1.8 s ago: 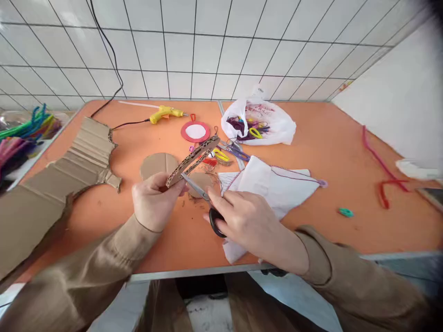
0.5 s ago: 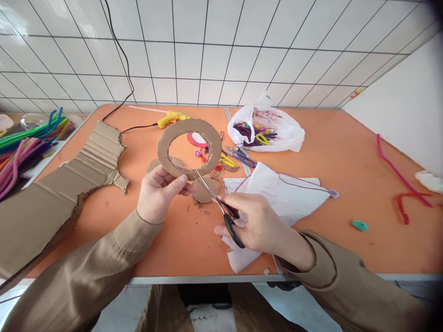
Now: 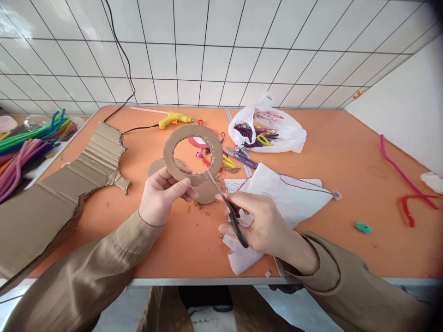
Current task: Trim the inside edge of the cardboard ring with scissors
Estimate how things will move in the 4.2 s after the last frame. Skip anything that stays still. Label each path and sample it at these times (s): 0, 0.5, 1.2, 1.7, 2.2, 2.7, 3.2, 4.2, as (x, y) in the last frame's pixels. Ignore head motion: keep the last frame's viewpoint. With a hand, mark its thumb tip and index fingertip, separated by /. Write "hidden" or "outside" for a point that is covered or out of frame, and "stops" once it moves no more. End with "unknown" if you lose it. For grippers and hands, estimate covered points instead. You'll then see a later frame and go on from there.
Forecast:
cardboard ring: (193, 155) (197, 167) (203, 163) (222, 182) (215, 176) (210, 173) (205, 166) (220, 195)
black-handled scissors: (226, 204) (231, 196) (222, 206) (216, 210) (211, 208) (212, 208) (215, 205) (253, 172)
left hand: (195, 178)/(190, 173) (197, 184)/(192, 183) (204, 186)/(196, 179) (206, 189)/(202, 184) (202, 188)/(200, 183) (202, 185)/(199, 182) (203, 181)/(196, 177) (210, 201)/(225, 203)
right hand: (216, 219)/(221, 212) (219, 216)/(213, 202) (211, 225)/(213, 212) (207, 221)/(211, 205) (204, 217)/(207, 196) (207, 216)/(210, 197) (208, 212)/(207, 196) (236, 196)/(239, 194)

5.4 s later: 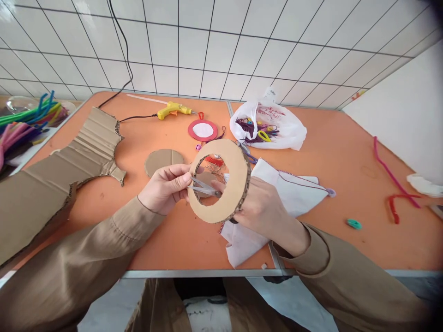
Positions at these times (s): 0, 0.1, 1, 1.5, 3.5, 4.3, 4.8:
cardboard ring: (218, 181) (215, 179) (212, 178) (221, 184) (226, 197) (194, 157) (187, 148)
black-handled scissors: (210, 190) (208, 190) (203, 188) (214, 191) (232, 199) (248, 179) (227, 191)
left hand: (199, 175)/(201, 173) (198, 175)/(200, 172) (194, 176)/(198, 173) (197, 176)/(200, 171) (205, 188)/(208, 186) (181, 165)/(182, 162) (177, 160)/(178, 160)
right hand: (225, 195)/(213, 187) (227, 195)/(211, 185) (231, 190)/(213, 185) (225, 198)/(214, 192) (218, 204)/(216, 200) (243, 189)/(225, 181) (234, 195)/(223, 195)

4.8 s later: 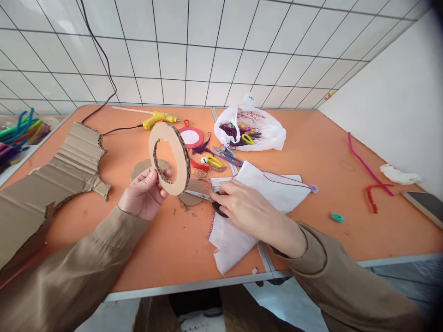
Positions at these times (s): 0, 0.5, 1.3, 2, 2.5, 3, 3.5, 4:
cardboard ring: (170, 159) (172, 165) (188, 175) (201, 192) (204, 198) (208, 207) (209, 211) (213, 209)
purple thread snips: (229, 158) (229, 158) (232, 150) (189, 197) (190, 199) (193, 202) (193, 204) hidden
left hand: (160, 171)/(162, 171) (161, 177)/(165, 177) (168, 183)/(171, 184) (178, 189)/(181, 190) (181, 191)/(181, 194) (183, 192)/(185, 195) stops
right hand: (222, 200)/(212, 201) (230, 161)/(227, 160) (236, 152)/(231, 138) (196, 203)/(186, 189) (197, 203)/(188, 203) (200, 204)/(190, 205) (203, 206)/(192, 209) unknown

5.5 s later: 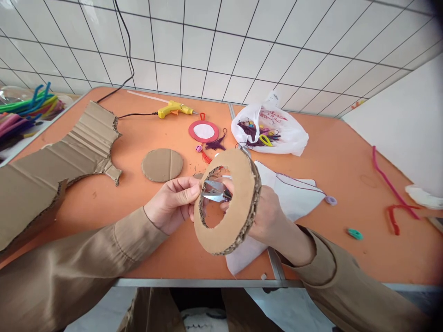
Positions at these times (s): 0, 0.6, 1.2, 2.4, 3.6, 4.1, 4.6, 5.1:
cardboard ring: (226, 201) (211, 172) (220, 182) (229, 198) (198, 156) (198, 159) (196, 161) (207, 167)
black-handled scissors: hidden (234, 203) (234, 203) (234, 203) (234, 203) (227, 197) (230, 198) (237, 194)
purple thread snips: (219, 192) (253, 194) (259, 192) (222, 195) (250, 165) (264, 169) stops
left hand: (206, 187)/(205, 193) (197, 173)/(191, 178) (199, 176)/(194, 183) (205, 185)/(204, 189) (183, 166)/(182, 168) (184, 162)/(178, 168) (185, 164)/(179, 169) (186, 168)/(184, 172)
right hand: (223, 204)/(211, 185) (242, 170)/(237, 195) (254, 171)/(226, 186) (222, 210)/(214, 194) (241, 165)/(244, 167) (230, 199)/(217, 189) (236, 200)/(224, 199) unknown

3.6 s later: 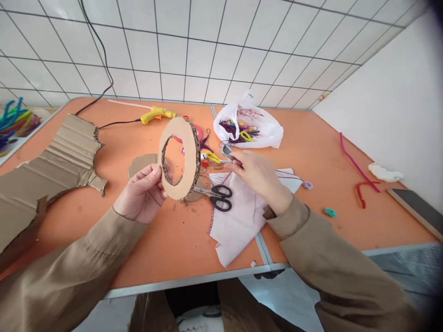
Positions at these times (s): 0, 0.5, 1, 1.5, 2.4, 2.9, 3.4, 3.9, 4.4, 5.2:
cardboard ring: (179, 159) (180, 161) (178, 164) (188, 169) (163, 140) (177, 147) (174, 148) (188, 162) (189, 164) (185, 161)
black-handled scissors: (213, 195) (211, 195) (214, 195) (217, 191) (226, 173) (200, 198) (198, 202) (198, 202) (198, 205) (201, 202)
purple thread snips: (233, 162) (242, 165) stops
left hand: (165, 169)/(166, 172) (167, 166)/(162, 173) (168, 168)/(163, 173) (167, 171)/(168, 175) (165, 166)/(158, 162) (171, 171)/(163, 166) (174, 171)/(164, 164) (176, 174)/(164, 178) (176, 174)/(168, 180) (175, 175)/(165, 177)
right hand: (225, 163)/(228, 164) (217, 197)/(205, 188) (222, 196)/(212, 197) unknown

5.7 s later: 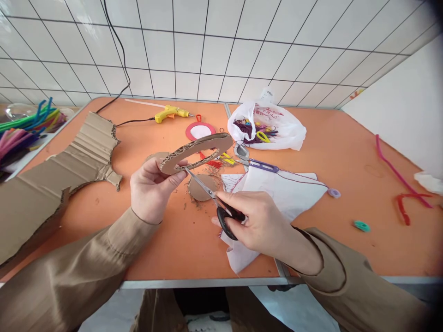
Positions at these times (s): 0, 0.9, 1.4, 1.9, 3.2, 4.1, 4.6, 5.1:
cardboard ring: (197, 153) (206, 162) (209, 168) (209, 165) (215, 170) (227, 185) stops
black-handled scissors: (217, 200) (218, 199) (216, 205) (216, 206) (242, 198) (212, 192) stops
left hand: (192, 171)/(182, 169) (196, 174)/(182, 180) (194, 178)/(187, 182) (196, 180)/(181, 186) (192, 176)/(193, 160) (198, 190)/(195, 175) (196, 191)/(192, 178) (195, 188)/(193, 178)
right hand: (224, 211)/(220, 218) (218, 212)/(209, 193) (217, 215)/(215, 212) (218, 214)/(219, 216) (230, 192)/(220, 170) (220, 198)/(201, 184) (224, 198)/(204, 189) (227, 197)/(210, 195)

